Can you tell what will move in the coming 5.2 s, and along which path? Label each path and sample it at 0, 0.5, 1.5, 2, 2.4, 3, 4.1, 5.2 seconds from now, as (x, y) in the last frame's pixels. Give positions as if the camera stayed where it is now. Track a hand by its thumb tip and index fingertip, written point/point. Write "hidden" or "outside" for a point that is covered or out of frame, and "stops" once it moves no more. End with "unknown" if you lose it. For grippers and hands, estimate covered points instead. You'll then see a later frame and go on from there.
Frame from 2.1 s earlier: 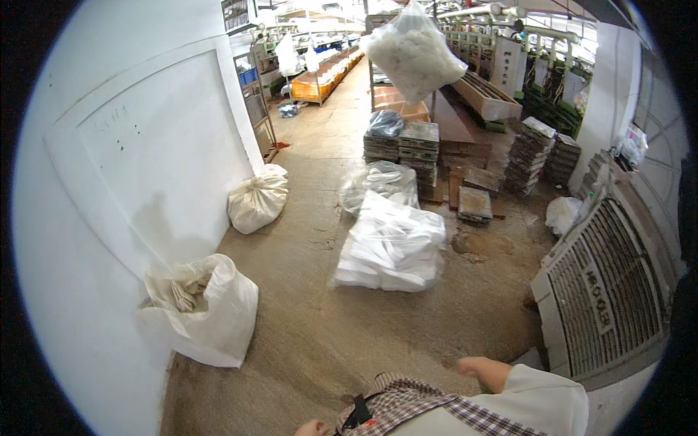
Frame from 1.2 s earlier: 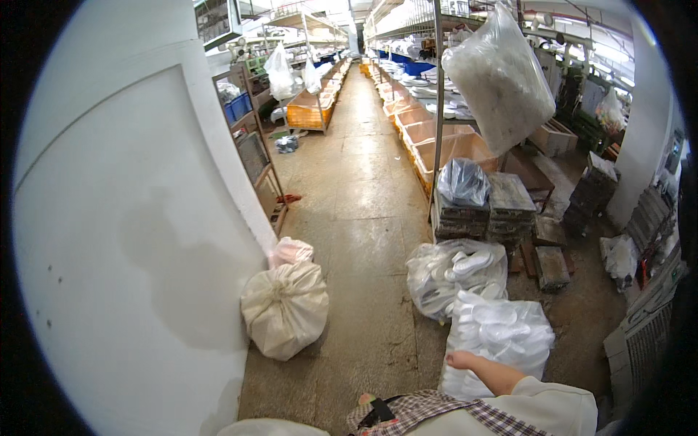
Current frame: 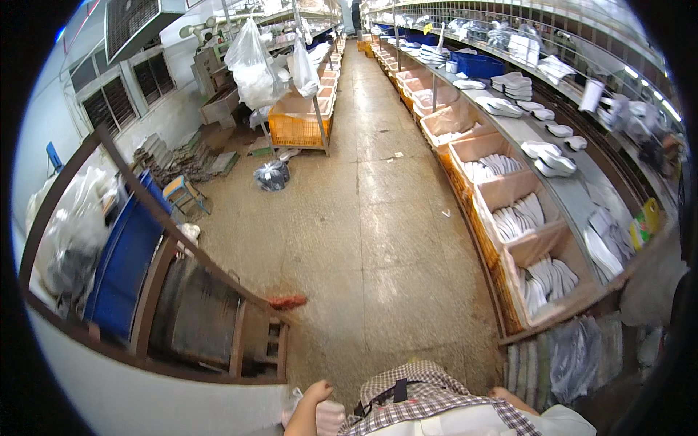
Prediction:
blue clipboard with papers: hidden hidden (414, 47) (414, 47) (414, 47) (415, 48) (387, 45) (394, 67)
left hand: (332, 390)/(328, 388) (331, 269)/(327, 271) (332, 132)/(330, 136) (337, 101)/(335, 104) (346, 95)/(345, 97) (352, 84)/(351, 87) (348, 91)/(348, 93) (393, 84)/(403, 87)
right hand: (486, 397)/(489, 398) (439, 235)/(440, 237) (404, 125)/(406, 128) (389, 81)/(390, 82) (419, 56)/(421, 58) (423, 52)/(427, 56) (392, 59)/(394, 59) (377, 86)/(383, 93)

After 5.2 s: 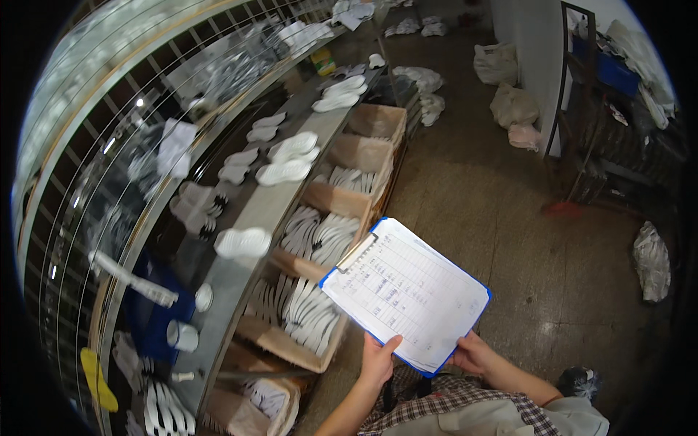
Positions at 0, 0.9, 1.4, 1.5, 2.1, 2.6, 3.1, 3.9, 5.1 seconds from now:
blue clipboard with papers: (406, 294) (394, 54) (355, 57) (354, 59) (356, 67) hidden hidden hidden hidden
left hand: (400, 337)/(383, 315) (376, 187)/(378, 192) (390, 160)/(388, 167) (394, 165)/(393, 172) (441, 240)/(435, 245) (442, 333)/(430, 337) (417, 433)/(409, 435) unknown
right hand: (454, 341)/(445, 323) (423, 85)/(426, 83) (372, 78)/(373, 81) (376, 80)/(378, 85) (434, 221)/(435, 221) (447, 322)/(444, 325) (415, 415)/(414, 414) unknown

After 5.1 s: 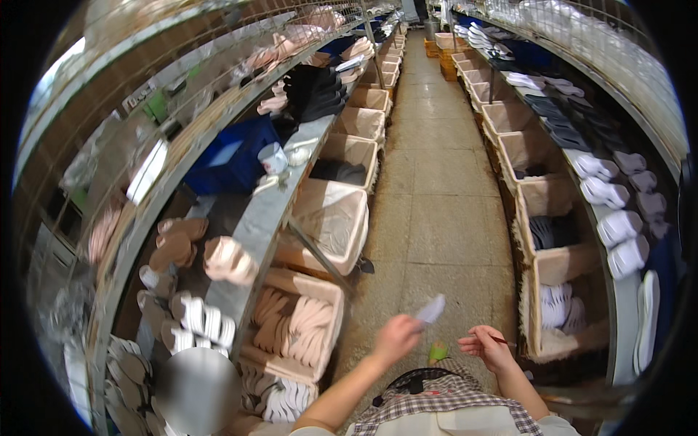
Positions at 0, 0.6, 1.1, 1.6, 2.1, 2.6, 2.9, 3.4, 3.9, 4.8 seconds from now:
red pen: (493, 338) (465, 154) (445, 88) (373, 54) (353, 60) (344, 69) (348, 71) (347, 63) stops
white printed paper slip: (430, 312) (448, 147) (434, 86) (366, 51) (350, 63) (345, 67) (344, 70) (346, 65) (346, 65) hidden
pair of black shoe soles: hidden (277, 131) (277, 131) (277, 131) (277, 131) (277, 131) (277, 131) (277, 131) (283, 137) (343, 101)
left hand: (419, 334)/(421, 324) (424, 171)/(425, 162) (410, 142)/(408, 140) (392, 124)/(388, 126) (389, 117)/(384, 120) (408, 109)/(403, 113) (408, 111)/(403, 115) (383, 124)/(375, 128) (295, 128)/(284, 140) (372, 98)/(360, 114)
right hand: (480, 328)/(470, 333) (454, 152)/(455, 149) (438, 86)/(439, 83) (368, 52)/(367, 49) (355, 64)/(349, 60) (347, 69)/(344, 71) (347, 69)/(345, 72) (351, 66)/(348, 68) (381, 103)/(379, 106) (396, 122)/(396, 125)

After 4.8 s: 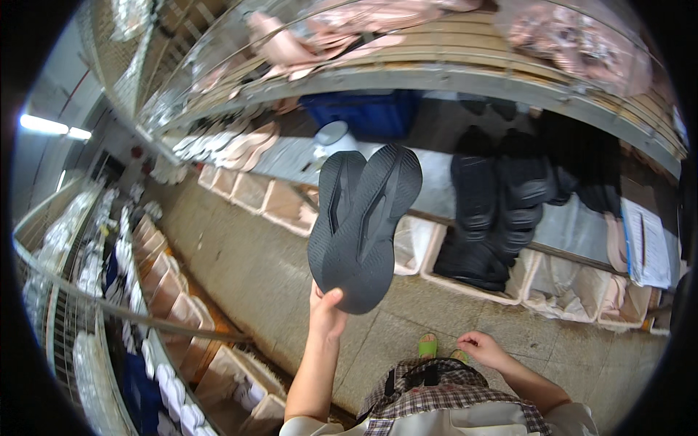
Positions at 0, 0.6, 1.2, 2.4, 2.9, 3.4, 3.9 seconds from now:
pair of black shoe soles: (360, 227) (210, 284) (183, 233) (170, 162) (188, 146) hidden hidden
left hand: (341, 288)/(334, 260) (218, 325)/(217, 310) (190, 259)/(188, 259) (166, 173)/(169, 173) (185, 149)/(182, 152) (219, 204)/(223, 204) (237, 224)/(243, 224)
right hand: (459, 345)/(457, 342) (257, 323)/(256, 311) (191, 250)/(198, 241) (199, 194)/(203, 193) (196, 209)/(200, 208) (196, 232)/(201, 231) (208, 265)/(212, 268)

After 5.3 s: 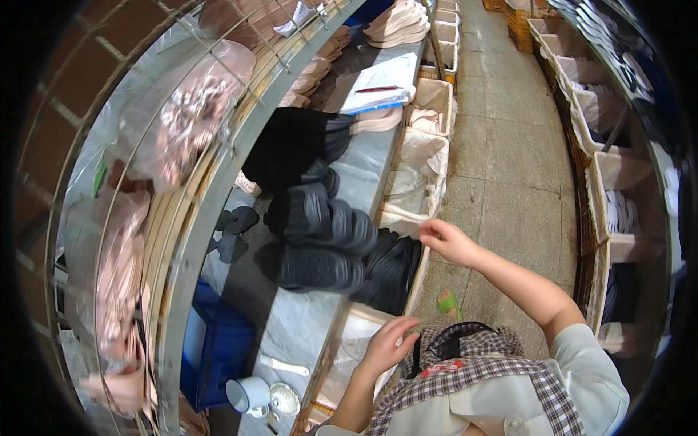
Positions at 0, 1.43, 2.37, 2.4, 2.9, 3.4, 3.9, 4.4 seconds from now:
stack of black shoe soles: (292, 170) (309, 189) (416, 185) (425, 186) (504, 180) (511, 172) (505, 173) (498, 136)
left hand: (412, 336)/(411, 322) (329, 194)/(286, 196) (392, 225)/(381, 222) (397, 222)/(389, 218) (457, 197)/(467, 199) (465, 187)/(475, 189) (458, 187)/(469, 189) (469, 168)/(459, 159)
right hand: (421, 242)/(419, 232) (344, 202)/(347, 194) (461, 176)/(446, 175) (467, 174)/(450, 176) (529, 159)/(511, 180) (536, 151)/(517, 169) (530, 149)/(511, 170) (540, 158)/(524, 146)

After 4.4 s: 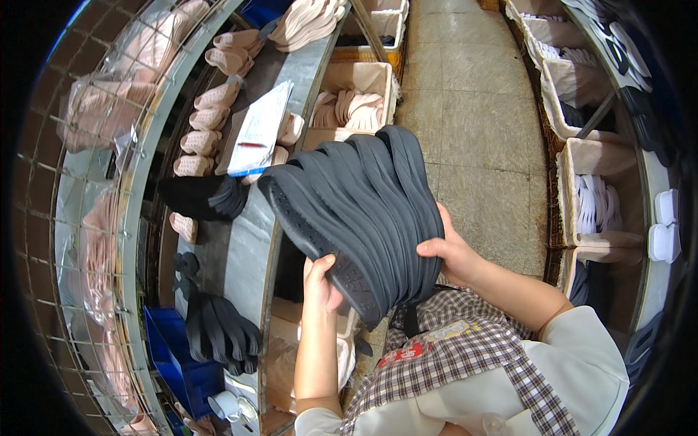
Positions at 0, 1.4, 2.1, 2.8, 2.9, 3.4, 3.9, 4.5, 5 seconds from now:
stack of black shoe soles: (358, 221) (395, 228) (418, 267) (369, 251) (368, 250) (364, 260) (327, 257) (338, 269) (324, 266)
right hand: (420, 246)/(423, 200) (442, 222)/(435, 198) (459, 257)/(447, 231) (423, 244)/(387, 219) (427, 243)/(385, 220) (397, 294)/(375, 238) (360, 322)/(353, 223) (416, 243)/(372, 233) (356, 297)/(334, 240)

